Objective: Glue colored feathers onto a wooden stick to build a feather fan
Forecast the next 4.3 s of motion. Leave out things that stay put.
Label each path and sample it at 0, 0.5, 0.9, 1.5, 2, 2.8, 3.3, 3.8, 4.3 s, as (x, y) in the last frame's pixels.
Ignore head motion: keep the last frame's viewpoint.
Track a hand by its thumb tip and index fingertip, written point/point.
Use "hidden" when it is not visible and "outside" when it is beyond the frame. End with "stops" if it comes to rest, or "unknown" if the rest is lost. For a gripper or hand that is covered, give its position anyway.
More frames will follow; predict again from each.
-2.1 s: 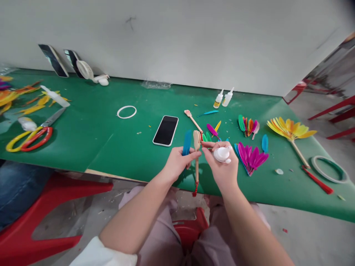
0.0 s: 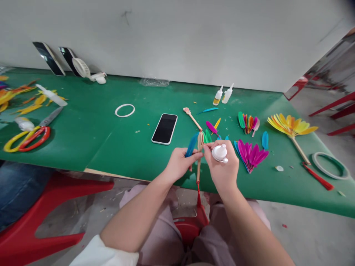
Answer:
wooden fan handle with red tassel: (199, 158) (201, 160) (200, 159) (201, 161) (199, 161) (201, 167) (198, 171) (188, 158) (187, 158)
long blue feather: (191, 146) (192, 146) (190, 145) (187, 143) (186, 143) (193, 149) (193, 147) (177, 137) (177, 137)
white glue bottle with yellow label: (220, 153) (221, 154) (218, 156) (230, 151) (223, 145) (224, 145) (220, 144) (204, 154) (197, 156)
left hand: (204, 154)/(200, 158) (206, 154)/(199, 162) (205, 153)/(201, 157) (202, 151)/(205, 158) (200, 153)/(205, 158) (206, 160)/(206, 168) (205, 154)/(200, 160) (188, 139)/(182, 150) (187, 138)/(186, 146)
right hand: (205, 148)/(211, 149) (207, 148)/(212, 148) (205, 150)/(210, 150) (214, 144)/(221, 145) (204, 147)/(211, 145) (207, 142)/(215, 146) (203, 145)/(210, 145) (191, 160)/(199, 159) (187, 163)/(192, 162)

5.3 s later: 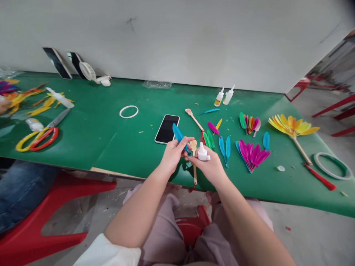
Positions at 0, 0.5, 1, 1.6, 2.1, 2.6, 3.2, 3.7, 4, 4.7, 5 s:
long blue feather: (180, 137) (185, 132) (184, 131) (185, 131) (182, 131) (164, 143) (169, 158) (164, 141) (165, 144) (166, 140) (168, 140)
white glue bottle with yellow label: (202, 153) (212, 150) (210, 151) (210, 150) (211, 149) (213, 145) (238, 134) (218, 146) (219, 146) (219, 148) (223, 146)
left hand: (189, 137)/(194, 140) (198, 146)/(198, 138) (188, 138)/(192, 135) (195, 144)/(191, 148) (197, 146)/(195, 148) (188, 142)/(186, 140) (193, 147)/(192, 145) (189, 141)/(189, 142) stops
right hand: (190, 157)/(196, 158) (196, 152)/(203, 152) (195, 153)/(202, 153) (195, 153)/(203, 153) (196, 153)/(203, 152) (209, 153)/(214, 133) (233, 135)/(238, 128) (201, 148)/(208, 145) (202, 147)/(210, 146) (202, 149)/(210, 148) (205, 145)/(213, 146)

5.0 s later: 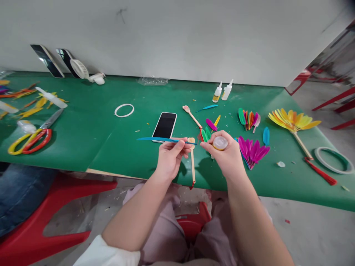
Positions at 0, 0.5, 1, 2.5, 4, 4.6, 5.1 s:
long blue feather: (162, 140) (168, 152) (171, 153) (191, 181) (209, 210) (205, 196) (204, 192)
white glue bottle with yellow label: (220, 143) (221, 146) (229, 146) (219, 155) (252, 153) (247, 136) (238, 143)
left hand: (186, 140)/(187, 140) (193, 146)/(192, 144) (195, 149)/(194, 146) (197, 158)/(204, 153) (219, 181)/(222, 179) (212, 172)/(218, 167) (210, 170)/(218, 162)
right hand: (202, 143)/(210, 144) (206, 148)/(211, 145) (215, 146)/(221, 138) (205, 159)/(201, 151) (285, 152)/(245, 149) (251, 137)/(246, 120) (235, 137)/(229, 140)

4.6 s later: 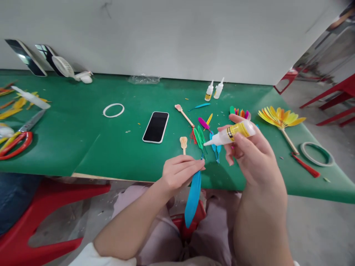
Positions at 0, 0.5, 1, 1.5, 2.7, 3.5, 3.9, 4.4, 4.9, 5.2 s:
long blue feather: (194, 195) (192, 192) (190, 195) (193, 198) (192, 199) (192, 199) (192, 199) (189, 199) (182, 197) (181, 197)
white glue bottle with yellow label: (233, 134) (226, 141) (230, 132) (227, 138) (227, 139) (226, 140) (227, 139) (230, 135) stops
right hand: (236, 134)/(232, 117) (222, 135)/(218, 138) (224, 137)/(225, 124) (229, 139)/(224, 129) (231, 138)/(227, 131) (231, 138)/(225, 132) (231, 137)/(226, 131) (237, 135)/(228, 127) stops

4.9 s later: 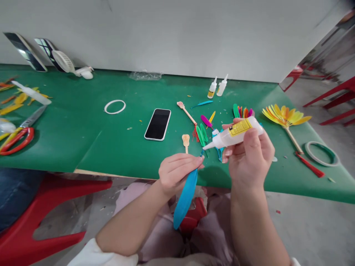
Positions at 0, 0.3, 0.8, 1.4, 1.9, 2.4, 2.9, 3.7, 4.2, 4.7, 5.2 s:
long blue feather: (186, 196) (186, 196) (184, 196) (178, 193) (177, 193) (177, 192) (146, 144) (164, 132) (163, 130) (165, 132) (166, 132)
white glue bottle with yellow label: (236, 132) (235, 134) (235, 136) (235, 138) (235, 139) (235, 137) (243, 124) (200, 138) stops
left hand: (198, 169)/(205, 162) (199, 168)/(206, 162) (198, 167)/(203, 161) (196, 164)/(199, 159) (196, 162)/(199, 157) (195, 163)/(198, 157) (169, 137)/(172, 132) (175, 135)/(175, 139) (175, 135)/(174, 139) (176, 136)/(175, 141) (177, 136)/(175, 143)
right hand: (250, 131)/(237, 123) (249, 132)/(235, 125) (251, 136)/(235, 125) (252, 139)/(237, 126) (253, 143)/(236, 127) (252, 137)/(236, 125) (260, 121)/(247, 125) (194, 144)/(200, 137) (194, 144)/(200, 136) (194, 144)/(199, 136) (190, 158)/(190, 152)

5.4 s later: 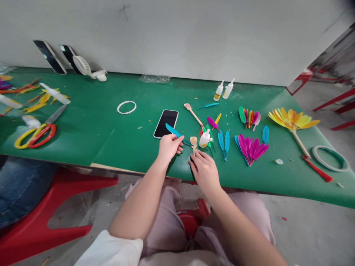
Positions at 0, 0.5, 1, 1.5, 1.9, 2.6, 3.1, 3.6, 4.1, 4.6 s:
wooden fan handle with red tassel: (194, 151) (194, 152) (194, 149) (195, 149) (195, 149) (197, 163) stops
long blue feather: (174, 132) (174, 133) (174, 135) (175, 135) (174, 135) (171, 135) (171, 137) (171, 138) (171, 138) (167, 137)
left hand: (185, 136)/(182, 142) (185, 138)/(182, 144) (184, 139)/(182, 145) (185, 140)/(182, 146) (183, 138)/(181, 146) (187, 149)/(192, 147) (189, 149)/(192, 149) (188, 149)/(193, 149) (188, 149)/(192, 149) (187, 148)/(192, 146)
right hand: (191, 161)/(188, 156) (193, 163)/(191, 154) (192, 160)/(190, 155) (191, 159)/(189, 154) (192, 158)/(189, 155) (200, 162)/(198, 151) (195, 162)/(194, 154) (195, 161)/(193, 154) (194, 160)/(194, 149) (194, 157)/(194, 147)

